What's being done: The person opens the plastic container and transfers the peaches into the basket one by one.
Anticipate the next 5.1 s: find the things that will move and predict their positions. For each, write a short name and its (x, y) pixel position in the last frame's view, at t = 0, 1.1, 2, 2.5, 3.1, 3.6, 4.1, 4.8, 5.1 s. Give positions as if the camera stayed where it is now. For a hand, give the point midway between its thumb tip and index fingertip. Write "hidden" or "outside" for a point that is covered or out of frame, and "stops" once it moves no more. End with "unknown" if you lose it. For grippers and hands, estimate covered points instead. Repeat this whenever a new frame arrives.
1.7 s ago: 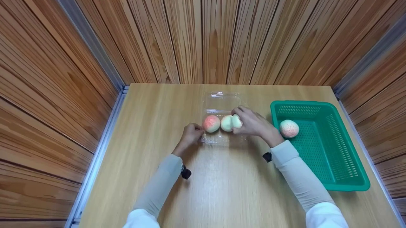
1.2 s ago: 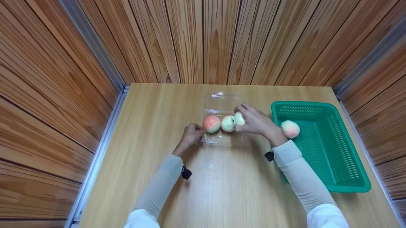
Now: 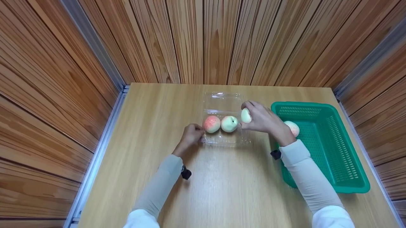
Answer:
pale yellow peach with pink blush: (248, 115) (256, 113) (263, 111) (267, 110) (270, 109) (274, 109) (276, 110) (281, 110) (283, 110)
right hand: (243, 117) (253, 114) (259, 112) (263, 112) (267, 111) (270, 111) (273, 111) (277, 111) (279, 111)

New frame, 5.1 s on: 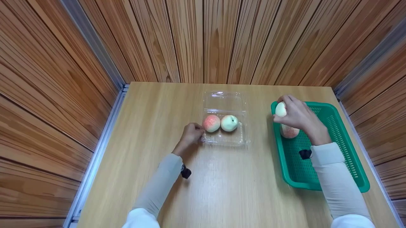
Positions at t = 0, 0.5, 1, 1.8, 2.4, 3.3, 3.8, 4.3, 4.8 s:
pale yellow peach with pink blush: (283, 110) (287, 110) (291, 111) (296, 112) (301, 113) (305, 115) (308, 117) (309, 119) (308, 121)
right hand: (279, 111) (283, 111) (287, 111) (293, 112) (297, 112) (302, 115) (304, 116) (304, 118) (304, 121)

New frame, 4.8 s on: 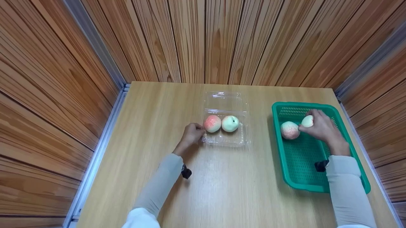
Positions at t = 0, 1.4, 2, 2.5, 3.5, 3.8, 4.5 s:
pale yellow peach with pink blush: (309, 122) (308, 128) (308, 129) (308, 132) (306, 136) stops
right hand: (305, 122) (303, 128) (304, 128) (305, 131) (303, 136) stops

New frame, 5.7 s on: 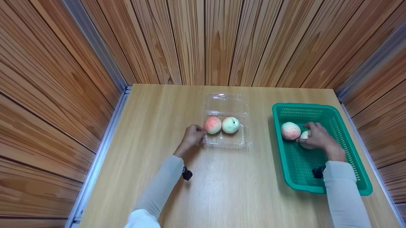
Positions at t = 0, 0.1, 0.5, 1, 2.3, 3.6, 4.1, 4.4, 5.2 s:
right hand: (303, 134) (303, 133) (303, 132) (303, 129) (296, 119) (285, 113) (282, 112) (280, 112) (273, 111)

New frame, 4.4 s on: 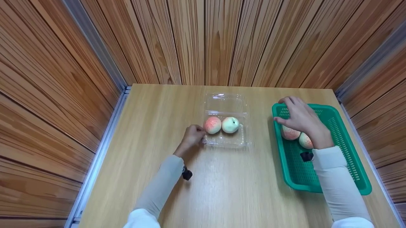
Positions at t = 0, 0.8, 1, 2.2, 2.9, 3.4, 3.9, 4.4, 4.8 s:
right hand: (280, 112) (273, 111) (271, 110) (260, 111) (253, 113) (248, 114) (245, 116) (241, 118) (238, 120)

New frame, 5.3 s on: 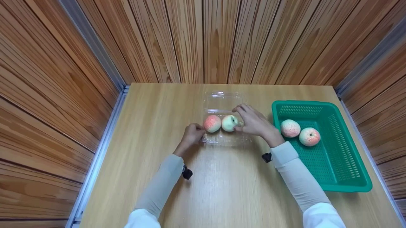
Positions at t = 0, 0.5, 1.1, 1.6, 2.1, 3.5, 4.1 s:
right hand: (236, 121) (235, 124) (232, 125) (231, 126) (231, 126) (226, 131) (224, 131)

